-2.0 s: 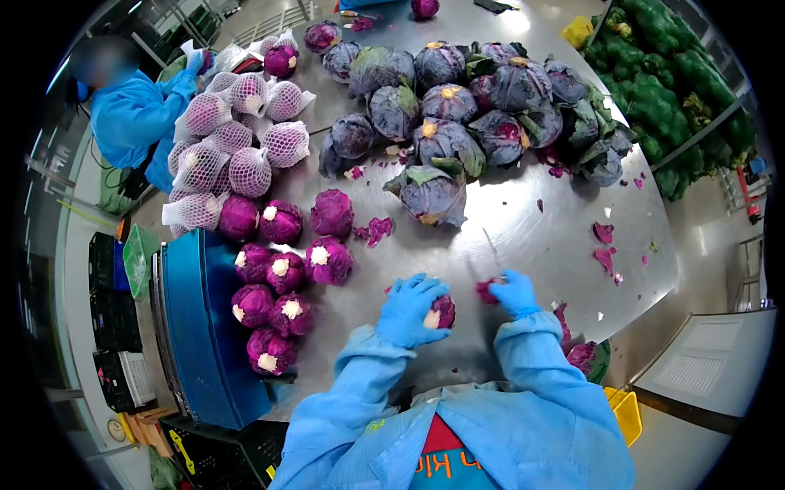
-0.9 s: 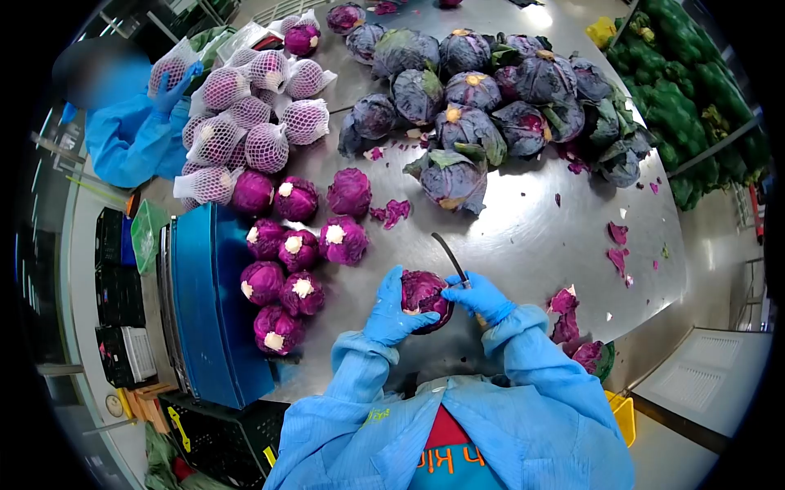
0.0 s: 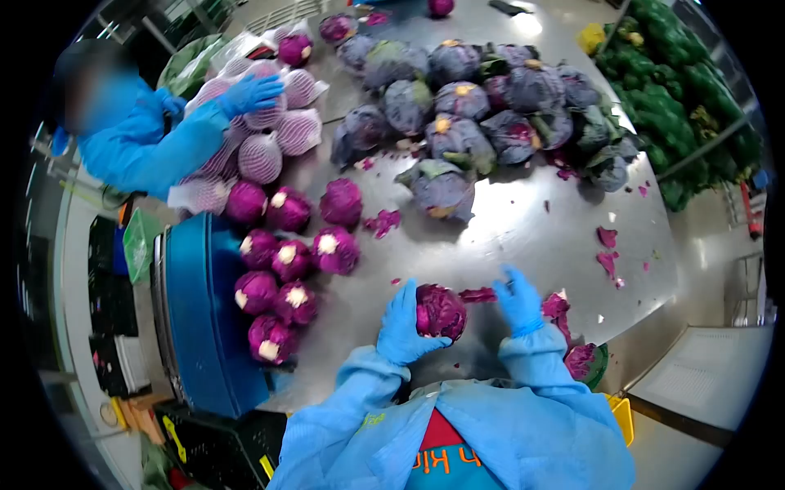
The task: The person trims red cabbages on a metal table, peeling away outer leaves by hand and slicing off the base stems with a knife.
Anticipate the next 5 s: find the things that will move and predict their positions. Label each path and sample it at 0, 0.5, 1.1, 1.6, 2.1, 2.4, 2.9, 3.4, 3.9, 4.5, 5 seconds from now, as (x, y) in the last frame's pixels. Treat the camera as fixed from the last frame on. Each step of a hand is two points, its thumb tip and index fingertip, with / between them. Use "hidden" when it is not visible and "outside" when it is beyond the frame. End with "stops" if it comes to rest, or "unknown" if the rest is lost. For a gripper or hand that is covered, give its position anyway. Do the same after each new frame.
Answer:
peeled red cabbage: (438, 314) (468, 315) (467, 313) (473, 314) (459, 310) (462, 312) (467, 312) (466, 312) (471, 310) (434, 321) (422, 322)
curved knife: hidden hidden hidden hidden hidden (484, 275) hidden hidden hidden (518, 281) (451, 296)
left hand: (446, 341)/(416, 285) (477, 342)/(452, 288) (484, 338)/(457, 288) (488, 337)/(479, 299) (465, 339)/(443, 277) (472, 338)/(453, 282) (483, 336)/(454, 286) (475, 336)/(455, 283) (477, 335)/(464, 283) (436, 352)/(414, 297) (434, 342)/(396, 303)
right hand: (492, 286)/(500, 275) (460, 306)/(461, 289) (464, 300)/(460, 289) (494, 292)/(497, 288) (509, 303)/(513, 290) (470, 303)/(478, 295) (531, 296)/(538, 294) (478, 312)/(470, 292) (487, 321)/(492, 310) (511, 305)/(507, 296) (441, 332)/(452, 304)

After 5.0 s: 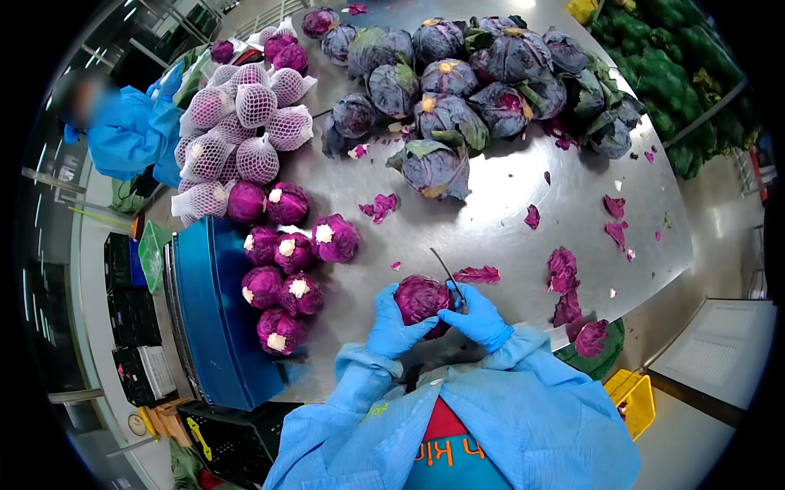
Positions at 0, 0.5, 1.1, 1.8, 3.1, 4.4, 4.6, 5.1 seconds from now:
peeled red cabbage: (422, 305) (434, 308) (427, 309) (443, 305) (431, 311) (436, 330) (443, 327) (436, 319)
curved knife: (449, 277) (466, 284) hidden hidden (463, 277) hidden hidden (448, 314)
torn purple cabbage leaf: hidden hidden hidden (460, 279) (524, 225) stops
left hand: (434, 324)/(395, 287) (450, 330)/(406, 287) (442, 328)/(400, 285) (456, 331)/(424, 278) (397, 303)/(439, 302) (455, 349)/(423, 308) (457, 352)/(431, 307) (455, 334)/(419, 294)
right hand: (440, 314)/(451, 285) (460, 316)/(468, 304) (526, 283)/(531, 268) (479, 274)/(481, 268) (457, 313)/(456, 284) (465, 329)/(469, 324) (465, 340)/(471, 337) (461, 335)/(472, 337)

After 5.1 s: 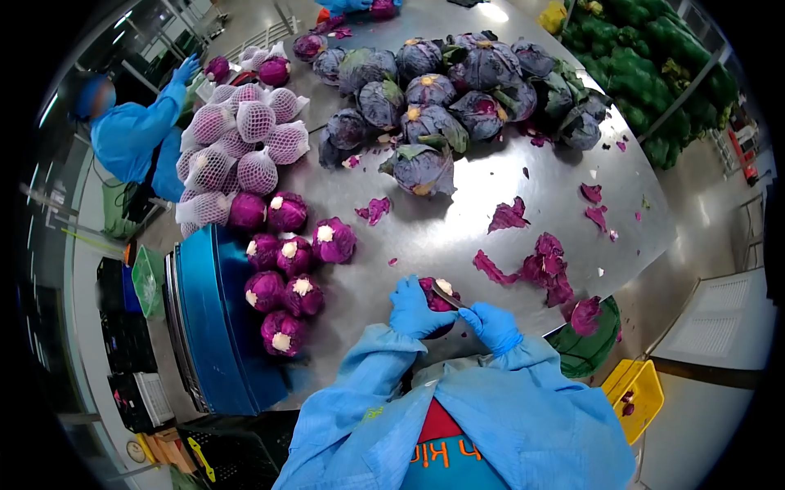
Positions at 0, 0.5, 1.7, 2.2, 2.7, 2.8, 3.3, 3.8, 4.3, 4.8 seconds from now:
peeled red cabbage: (435, 304) (444, 302) (430, 309) (428, 313) (422, 318) (413, 314) (409, 297) (405, 295) (416, 296) (420, 308)
curved knife: (446, 298) (444, 278) (434, 296) (454, 302) (482, 236) (476, 251) (423, 295) (406, 287) (447, 274) (426, 259)
left hand: (455, 315)/(417, 282) (461, 322)/(428, 280) (451, 326)/(404, 292) (448, 329)/(401, 294) (439, 337)/(399, 295) (431, 335)/(391, 293) (422, 322)/(387, 277) (416, 318)/(383, 275) (431, 320)/(388, 279) (425, 299)/(399, 279)
right hand: (461, 314)/(472, 318) (457, 287)/(463, 296) (444, 314)/(451, 315) (454, 301)/(463, 298) (470, 260)/(479, 256) (470, 268)/(481, 266) (432, 298)/(445, 297) (417, 290)/(433, 293) (429, 280)/(441, 270) (425, 286)/(425, 273)

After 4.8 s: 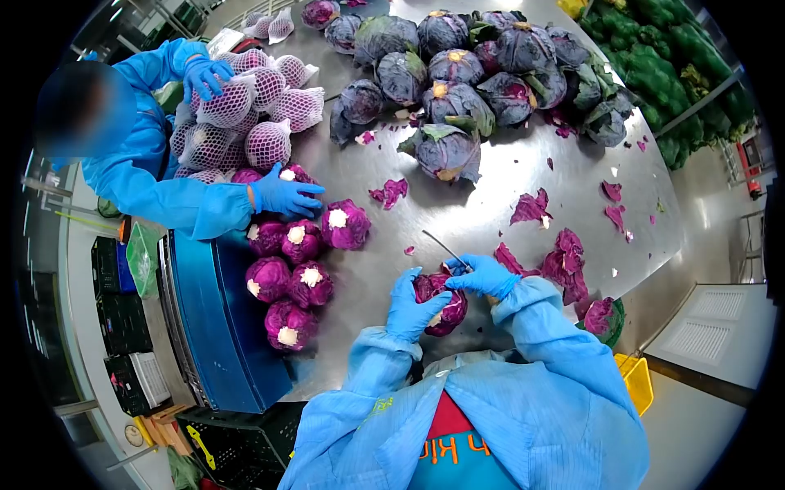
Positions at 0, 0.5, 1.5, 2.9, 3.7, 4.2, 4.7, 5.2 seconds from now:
peeled red cabbage: (440, 304) (416, 310) (449, 313) (442, 277) (429, 277) (420, 276) (431, 278) (432, 277)
curved knife: (449, 251) hidden hidden hidden (450, 263) (530, 245) (450, 254) (473, 254)
long purple leaf strip: (509, 260) (478, 251) (499, 216) stops
left hand: (448, 296)/(418, 272) (416, 307)/(395, 286) (468, 323)/(433, 304) (444, 296)/(423, 253) (435, 300)/(420, 248) (428, 301)/(406, 251) (441, 303)/(424, 251) (439, 304)/(419, 251)
right hand: (448, 281)/(446, 266) (492, 250)/(498, 237) (471, 308)/(475, 295) (477, 283)/(476, 257) (457, 277)/(454, 261) (522, 265)/(520, 255) (451, 282)/(455, 263) (476, 289)/(478, 281)

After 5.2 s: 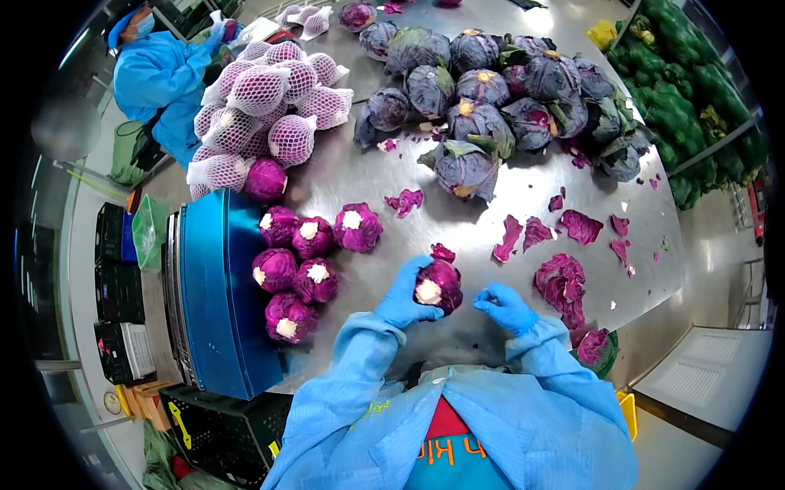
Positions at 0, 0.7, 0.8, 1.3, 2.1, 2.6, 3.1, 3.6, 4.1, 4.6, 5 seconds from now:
peeled red cabbage: (437, 288) (425, 297) (416, 293) (419, 293) (432, 287) (439, 292) (440, 285) (439, 290) (441, 285) stops
curved knife: (478, 271) (501, 274) (504, 274) (454, 263) (461, 267) (466, 270) (489, 268) (468, 270) (472, 268) (476, 267) (463, 275)
left hand: (440, 315)/(427, 261) (426, 330)/(412, 274) (422, 325)/(401, 271) (422, 325)/(404, 266) (440, 314)/(424, 259) (443, 319)/(432, 266) (444, 312)/(431, 261) (443, 314)/(431, 262) (449, 308)/(430, 256) (452, 302)/(431, 255) (458, 304)/(438, 256)
right hand: (477, 305)/(480, 297) (480, 279)/(482, 278) (510, 283)/(514, 280) (448, 292)/(445, 279) (515, 272)/(517, 258) (459, 291)/(461, 290) (479, 298)/(482, 298) (467, 297)/(467, 290) (461, 291)/(467, 264) (462, 290)/(463, 267) (473, 293)/(471, 274)

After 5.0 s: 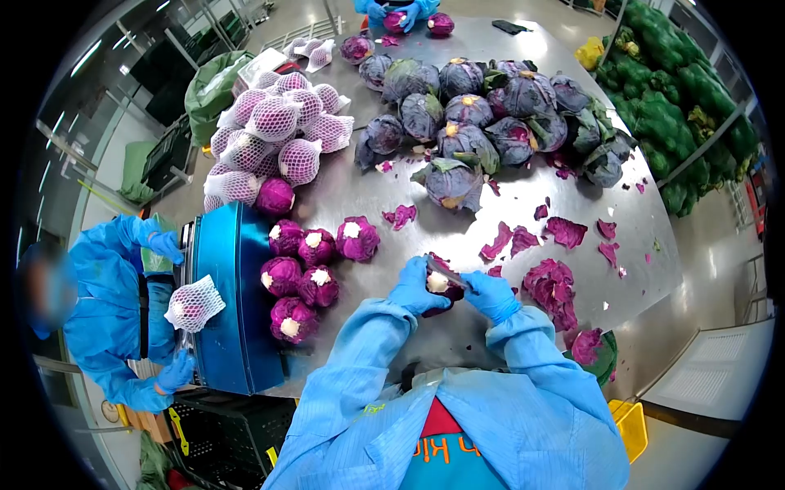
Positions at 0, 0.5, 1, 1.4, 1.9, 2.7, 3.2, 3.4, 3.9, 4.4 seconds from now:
peeled red cabbage: (438, 287) (438, 287) (431, 287) (428, 283) (428, 283) (397, 278) (393, 277) (395, 274) (381, 268) (473, 306)
curved knife: (451, 276) (462, 280) (485, 274) (501, 270) (560, 270) (529, 238) (605, 337) (615, 359) (576, 313) (544, 282)
red cabbage in white foam net: (273, 118) (273, 118) (273, 118) (273, 118) (388, 181) (342, 182) stops
bunch of purple cabbage leaves: (551, 289) (551, 289) (551, 289) (551, 289) (580, 291) (578, 299) (611, 340) hidden hidden hidden
left hand: (447, 302)/(428, 259) (447, 306)/(430, 262) (444, 300)/(419, 260) (418, 232)/(394, 211) (394, 203)/(374, 163) (399, 243)/(388, 226) (411, 287)/(398, 247) (405, 271)/(382, 238) (378, 256)/(374, 258) (486, 314)/(462, 281)
right hand: (461, 292)/(459, 274) (448, 298)/(455, 278) (520, 271)/(531, 265) (492, 273)/(494, 260) (544, 274)/(550, 263) (510, 238)/(515, 229) (595, 323)/(605, 320) (602, 346)/(611, 343) (564, 307)/(567, 300) (540, 299)/(549, 284)

